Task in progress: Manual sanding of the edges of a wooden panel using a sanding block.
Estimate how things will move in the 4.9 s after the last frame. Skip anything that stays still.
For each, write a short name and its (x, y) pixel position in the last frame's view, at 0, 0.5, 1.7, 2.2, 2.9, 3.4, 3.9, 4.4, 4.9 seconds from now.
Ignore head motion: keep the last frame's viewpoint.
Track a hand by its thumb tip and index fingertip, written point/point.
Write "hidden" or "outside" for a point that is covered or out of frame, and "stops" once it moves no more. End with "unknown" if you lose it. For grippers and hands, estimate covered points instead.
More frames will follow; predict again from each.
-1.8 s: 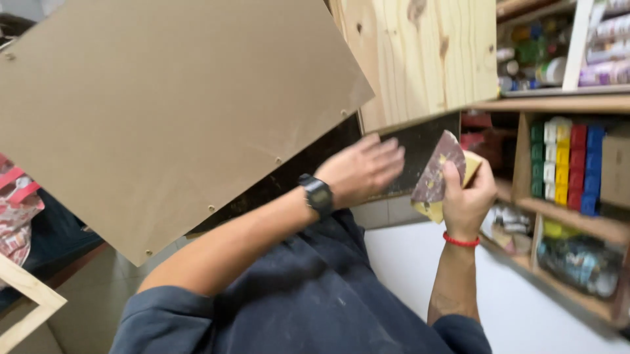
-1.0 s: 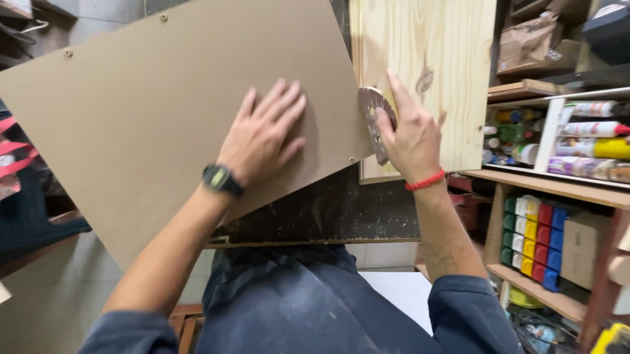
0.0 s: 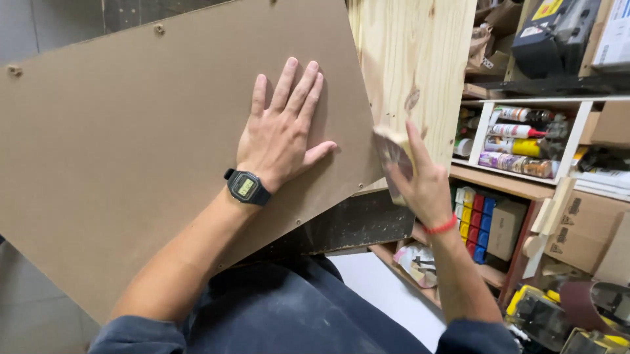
wooden box with brown MDF panel: (187, 138) (188, 138) (183, 149) (179, 151) (201, 132) (206, 123) (210, 138) (213, 163) (202, 200)
wooden sanding block with maroon sandpaper: (394, 162) (381, 115) outside (384, 152) (406, 168) (499, 248) (491, 217) (449, 206) (408, 185)
left hand: (336, 147)/(320, 74) (339, 148)/(319, 74) (335, 146)/(317, 71) (335, 147)/(317, 70) (343, 133)/(320, 58) (393, 137)/(391, 89) (344, 54)/(345, 20) (299, 76)/(261, 37) (299, 107)/(291, 103)
right hand: (389, 158)/(411, 119) (372, 114)/(394, 71) (350, 7)/outside (377, 147)/(397, 105) (408, 163)/(419, 124) (520, 245)/(536, 228) (503, 221)/(504, 197) (462, 217)/(455, 173) (419, 193)/(407, 146)

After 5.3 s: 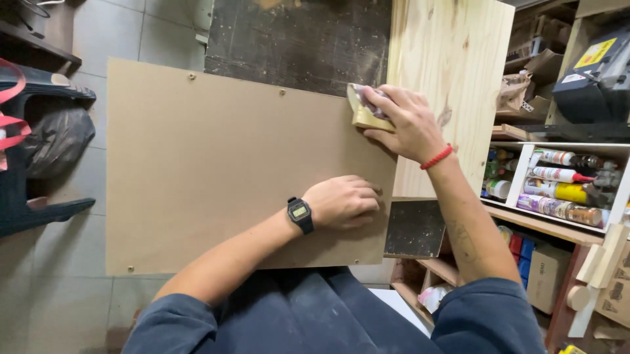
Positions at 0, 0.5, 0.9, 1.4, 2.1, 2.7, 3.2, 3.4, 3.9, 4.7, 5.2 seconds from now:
wooden box with brown MDF panel: (258, 175) (257, 174) (253, 175) (249, 179) (250, 178) (262, 175) (262, 173) (260, 174) (257, 173) (269, 170) (278, 171)
wooden sanding block with maroon sandpaper: (369, 108) (380, 109) (415, 105) (432, 115) (406, 93) (328, 97) (335, 97) (333, 98) (382, 103) (308, 88) (310, 92)
right hand: (363, 134)/(365, 91) (371, 134)/(377, 94) (407, 129)/(405, 93) (419, 134)/(417, 93) (396, 116)/(404, 76) (330, 118)/(318, 88) (334, 123)/(327, 85) (331, 122)/(324, 86) (375, 122)/(378, 91) (301, 104)/(297, 76) (301, 113)/(302, 80)

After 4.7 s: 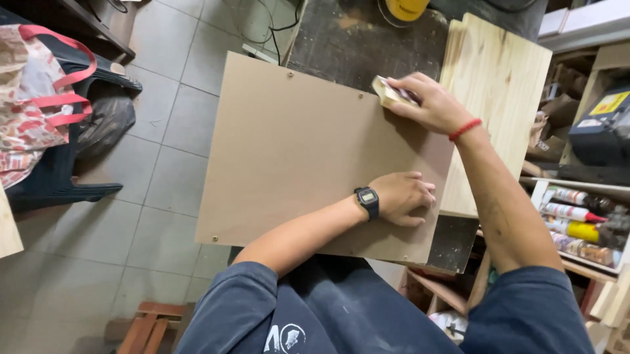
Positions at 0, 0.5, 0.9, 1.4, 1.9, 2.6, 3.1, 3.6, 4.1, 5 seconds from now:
wooden box with brown MDF panel: (325, 167) (328, 170) (331, 174) (332, 174) (334, 173) (334, 169) (336, 171) (337, 169) (334, 165) (330, 167)
wooden sanding block with maroon sandpaper: (394, 94) (392, 98) (367, 93) (326, 77) (283, 61) (224, 21) (524, 135) (521, 252) (530, 257) (369, 112)
left hand: (421, 222)/(420, 211) (422, 227)/(427, 214) (420, 230)/(428, 214) (421, 231)/(423, 216) (427, 228)/(431, 206) (422, 224)/(430, 209) (375, 143)/(383, 103) (354, 82)/(328, 83) (485, 192)/(477, 154) (373, 213)/(384, 191)
right hand: (387, 106)/(383, 83) (380, 115)/(386, 87) (356, 114)/(361, 84) (321, 93)/(320, 65) (276, 77)/(277, 50) (223, 28)/(225, 13) (559, 119)/(529, 92) (557, 263)/(537, 228) (567, 267)/(538, 232) (365, 133)/(364, 96)

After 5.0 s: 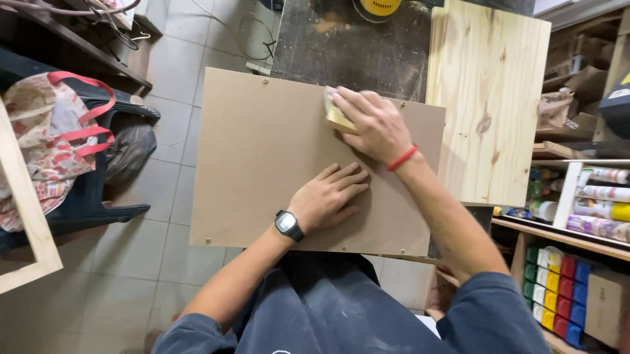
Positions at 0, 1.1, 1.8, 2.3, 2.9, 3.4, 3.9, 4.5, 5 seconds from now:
wooden box with brown MDF panel: (317, 169) (316, 170) (315, 174) (309, 181) (317, 178) (316, 176) (315, 177) (309, 169) (306, 166)
wooden sanding block with maroon sandpaper: (341, 111) (355, 98) (359, 91) (361, 93) (294, 83) (276, 73) (327, 54) (486, 212) (478, 230)
left hand: (360, 209)/(367, 186) (357, 208)/(364, 186) (352, 193)/(365, 183) (351, 181)/(361, 175) (352, 187)/(360, 181) (344, 183)/(351, 181) (345, 185)/(354, 181) (313, 119)/(285, 72) (447, 163)/(444, 110)
right hand: (342, 132)/(333, 97) (357, 113)/(349, 91) (357, 104)/(347, 91) (365, 103)/(352, 80) (293, 98)/(280, 73) (290, 82)/(264, 66) (335, 78)/(322, 51) (491, 206)/(502, 190) (485, 223)/(490, 209)

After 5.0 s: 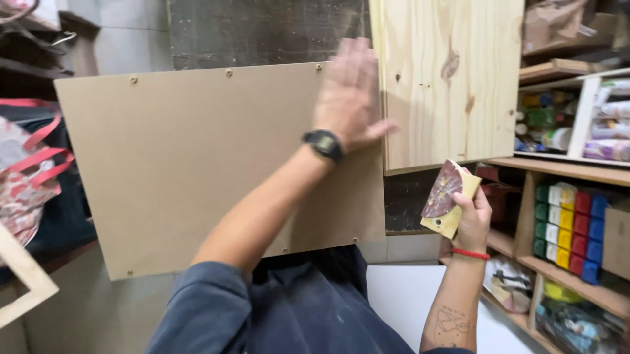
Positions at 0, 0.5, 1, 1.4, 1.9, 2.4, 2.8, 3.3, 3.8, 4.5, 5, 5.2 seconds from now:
wooden sanding block with maroon sandpaper: (450, 200) (472, 166) (361, 63) (326, 67) (309, 57) (296, 54) (301, 34) (481, 160) (468, 172) (455, 161) (453, 162) (456, 170)
left hand: (396, 132)/(380, 66) (369, 261)/(397, 234) (325, 169)/(297, 106) (319, 169)/(290, 108) (320, 168)/(291, 106) (321, 169)/(292, 107) (322, 170)/(293, 108) (396, 168)/(409, 118) (353, 133)/(350, 87) (401, 157)/(401, 102) (351, 240)/(372, 202) (267, 235)/(269, 188)
right hand: (455, 192)/(464, 173) (488, 165)/(473, 134) (375, 82)/(370, 46) (342, 80)/(318, 35) (321, 64)/(296, 33) (316, 62)/(284, 30) (321, 39)/(293, 8) (487, 151)/(529, 126) (472, 169)/(502, 147) (459, 156)/(489, 130) (458, 154)/(484, 136) (458, 164)/(485, 145)

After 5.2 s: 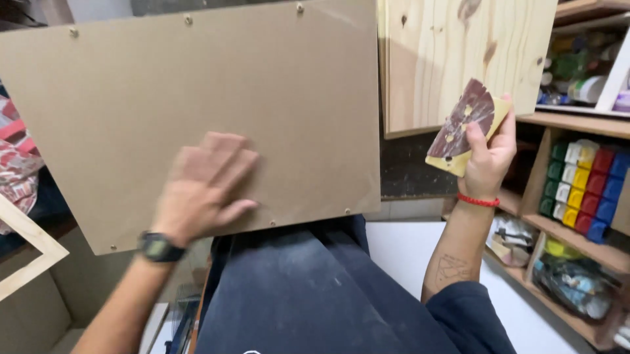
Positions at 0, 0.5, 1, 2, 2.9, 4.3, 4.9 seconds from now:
wooden box with brown MDF panel: (202, 123) (203, 137) (215, 146) (184, 162) (180, 167) stops
wooden sanding block with maroon sandpaper: (469, 128) (450, 139) (430, 159) (249, 228) (248, 225) (283, 211) (285, 207)
left hand: (255, 205)/(252, 155) (119, 208)/(55, 170) (83, 218)/(49, 191) (253, 216)/(222, 159) (248, 214)/(220, 159) (235, 228)/(207, 169) (228, 222)/(206, 169)
right hand: (472, 121)/(507, 97) (452, 135)/(485, 111) (435, 156)/(437, 146) (261, 244)/(254, 242) (262, 242)/(255, 241) (270, 214)/(270, 222) (274, 221)/(269, 222)

